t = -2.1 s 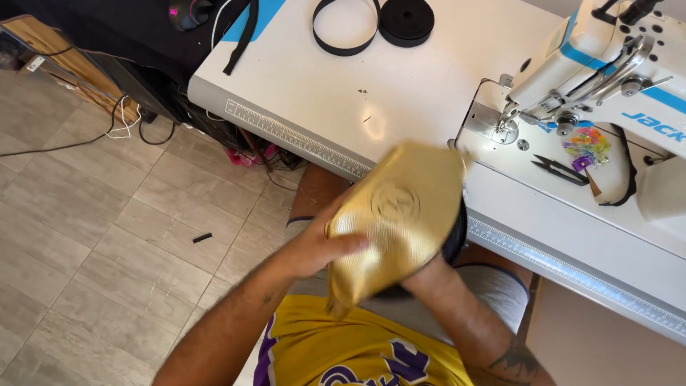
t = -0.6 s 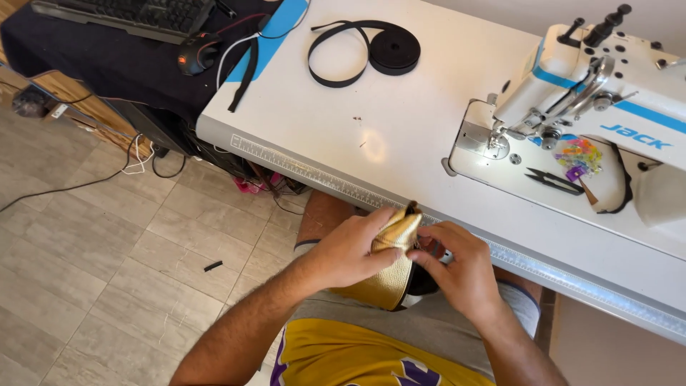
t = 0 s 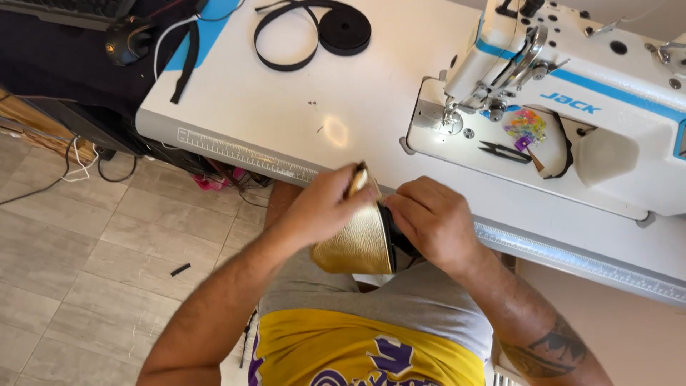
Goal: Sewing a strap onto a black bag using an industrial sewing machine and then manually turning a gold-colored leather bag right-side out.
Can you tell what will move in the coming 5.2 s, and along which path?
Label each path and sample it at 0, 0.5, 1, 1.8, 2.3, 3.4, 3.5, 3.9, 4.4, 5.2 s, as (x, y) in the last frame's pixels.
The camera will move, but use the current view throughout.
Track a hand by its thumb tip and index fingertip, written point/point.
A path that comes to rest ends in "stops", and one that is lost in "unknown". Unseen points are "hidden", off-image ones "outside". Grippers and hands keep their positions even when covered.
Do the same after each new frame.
gold leather zippered waist bag: (356, 236) (341, 211) (349, 190) (334, 162) (319, 173) (302, 164) (300, 155) (309, 134) (323, 146) (309, 127)
left hand: (377, 190)/(371, 186) (295, 156)/(285, 119) (363, 165)/(371, 156) (269, 121)/(274, 91) (242, 152)/(237, 133) (196, 184)/(202, 190) (194, 176)/(194, 188) (215, 165)/(216, 159) (226, 175)/(234, 159) (230, 169)/(221, 157)
right hand: (388, 201)/(385, 201) (404, 226)/(399, 225) (392, 158)/(386, 153) (414, 173)/(419, 144) (394, 147)/(397, 131) (356, 89)/(362, 89) (357, 88)/(369, 92) (376, 85)/(394, 100) (390, 73)/(396, 88) (382, 92)/(379, 64)

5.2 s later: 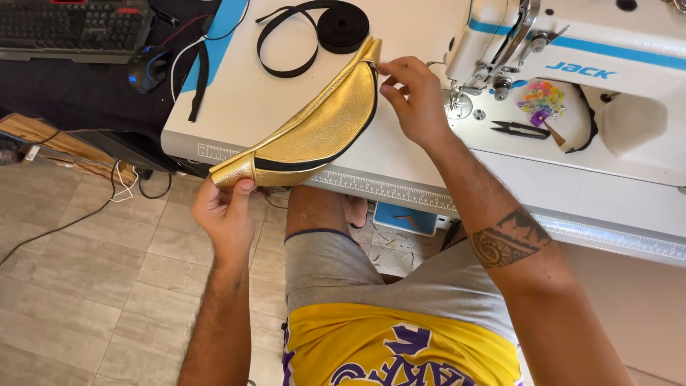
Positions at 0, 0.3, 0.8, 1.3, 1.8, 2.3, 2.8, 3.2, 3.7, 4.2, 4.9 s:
gold leather zippered waist bag: (316, 129) (314, 130) (299, 133) (309, 126) (340, 141) (314, 142) (324, 206) (362, 253) (366, 219) (408, 220) (442, 235)
left hand: (247, 177)/(239, 167) (249, 186)/(238, 174) (252, 209)/(244, 202) (275, 196)/(253, 187) (279, 66)/(262, 42) (239, 74)/(236, 70) (259, 166)/(262, 151) (418, 347)/(421, 346) (384, 364)/(389, 341) (389, 236)/(395, 182) (403, 227)/(415, 241)
right hand: (385, 85)/(378, 58) (372, 70)/(370, 60) (340, 52)/(336, 53) (358, 47)/(355, 50) (328, 54)/(323, 56) (374, 129)/(375, 138) (427, 280)/(414, 253) (434, 282)/(407, 261) (402, 217)/(372, 198) (415, 298)/(397, 222) (409, 255)/(419, 223)

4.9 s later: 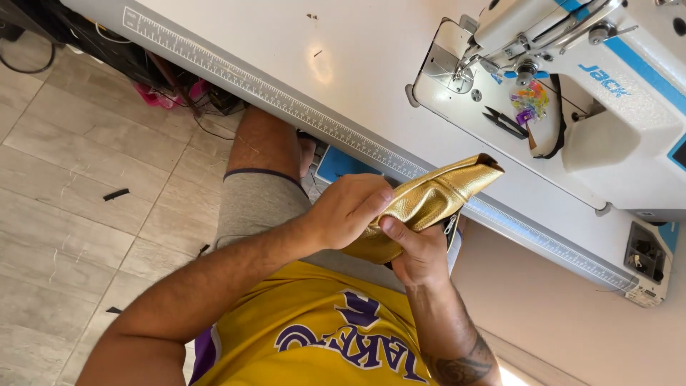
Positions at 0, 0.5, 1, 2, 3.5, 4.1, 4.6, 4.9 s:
gold leather zippered waist bag: (418, 209) (413, 208) (399, 227) (398, 226) (391, 234) (402, 219) (393, 223) (401, 220)
left hand: (388, 192)/(390, 210) (373, 188)/(367, 217) (359, 207)/(349, 235) (378, 199)/(358, 233) (391, 196)/(366, 231) (392, 180)/(365, 218) (385, 187)/(365, 224) (389, 182)/(369, 221)
right hand: (376, 222)/(390, 190) (366, 228)/(387, 200) (345, 245)/(376, 219) (375, 242)/(390, 213) (386, 249)/(393, 211) (370, 244)/(389, 214) (367, 252)/(379, 210) (377, 248)/(391, 210)

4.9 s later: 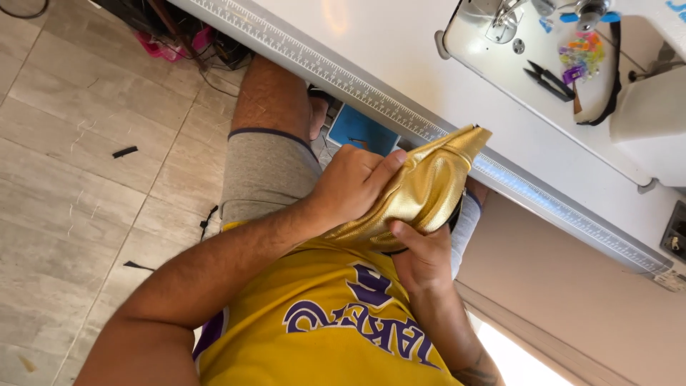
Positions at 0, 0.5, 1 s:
gold leather zippered waist bag: (418, 193) (421, 196) (434, 183)
right hand: (389, 223)/(406, 181) (399, 208)/(417, 169) (469, 180)/(462, 151)

